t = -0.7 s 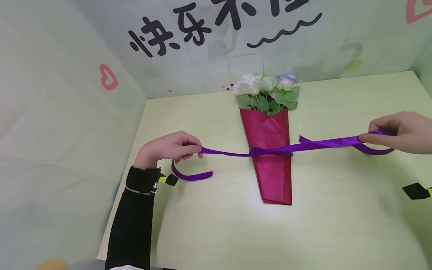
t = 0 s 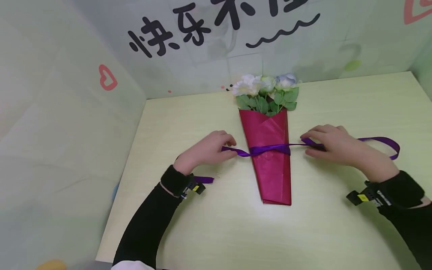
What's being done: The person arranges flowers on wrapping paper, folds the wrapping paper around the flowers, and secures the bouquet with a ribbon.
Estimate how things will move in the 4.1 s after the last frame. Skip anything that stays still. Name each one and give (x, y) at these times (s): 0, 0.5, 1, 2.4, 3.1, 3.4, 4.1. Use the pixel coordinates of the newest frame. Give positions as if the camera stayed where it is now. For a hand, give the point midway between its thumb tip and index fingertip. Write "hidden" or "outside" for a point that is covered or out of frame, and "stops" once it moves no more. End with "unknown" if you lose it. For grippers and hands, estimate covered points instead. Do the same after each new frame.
left hand: (231, 149) (238, 157) (220, 161) (238, 157) (234, 160) (233, 157) (220, 137)
right hand: (300, 146) (292, 153) (311, 153) (285, 158) (291, 155) (291, 151) (299, 142)

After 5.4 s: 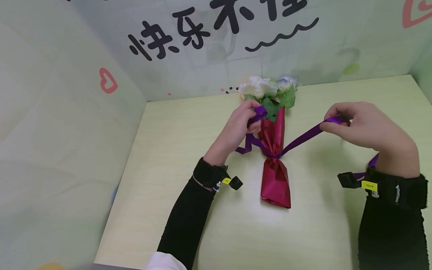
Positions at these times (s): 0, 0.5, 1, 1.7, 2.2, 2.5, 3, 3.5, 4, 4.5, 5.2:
purple satin ribbon: (273, 155) (272, 155) (271, 151) (271, 149) (270, 140) (270, 140) (271, 136) (271, 137) (270, 136) (266, 141) (280, 145)
left hand: (254, 113) (266, 123) (259, 133) (264, 134) (253, 125) (251, 134) (220, 97) (236, 112) (232, 111) (188, 92) (276, 154)
right hand: (316, 127) (305, 113) (263, 127) (269, 127) (278, 126) (280, 128) (288, 126) (286, 127) stops

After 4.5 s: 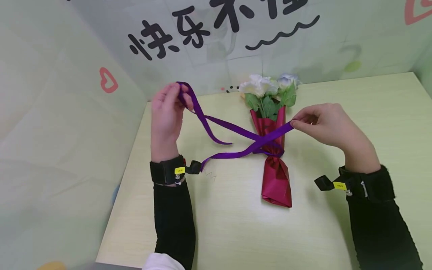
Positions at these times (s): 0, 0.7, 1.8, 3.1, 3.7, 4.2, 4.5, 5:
purple satin ribbon: (266, 140) (281, 144) (246, 153) (272, 153) (272, 152) (270, 151) (270, 148) (271, 145)
left hand: (188, 92) (277, 153) (249, 125) (246, 125) (248, 126) (251, 129) (253, 131) (256, 132)
right hand: (287, 125) (285, 122) (250, 166) (338, 131) (285, 160) (278, 154) (275, 149) (281, 149)

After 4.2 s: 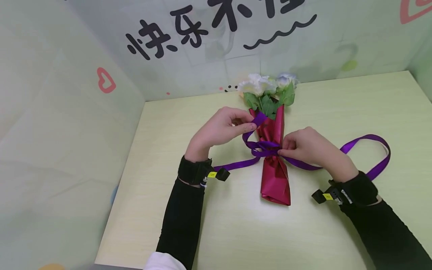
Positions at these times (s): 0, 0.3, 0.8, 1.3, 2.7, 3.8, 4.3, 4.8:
purple satin ribbon: (269, 150) (269, 147) (270, 143) (270, 141) (270, 136) (273, 145) stops
left hand: (250, 128) (252, 130) (255, 131) (256, 133) (258, 137) (261, 129) (258, 132) (232, 140)
right hand: (277, 153) (274, 148) (280, 148) (278, 147) (269, 137) (282, 138) (286, 140) (316, 142)

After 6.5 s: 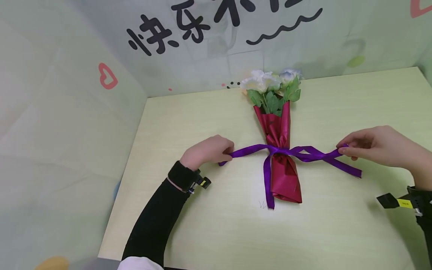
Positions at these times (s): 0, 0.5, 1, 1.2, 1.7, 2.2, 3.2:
purple satin ribbon: (278, 151) (279, 152) (272, 153) stops
flower bouquet in red wrapping paper: (278, 135) (278, 135) (270, 138) stops
left hand: (228, 158) (213, 156) (203, 154) (200, 156) (197, 156) (203, 151) (197, 156)
right hand: (333, 151) (344, 160) (348, 163) (350, 163) (351, 161) (345, 150) (349, 160)

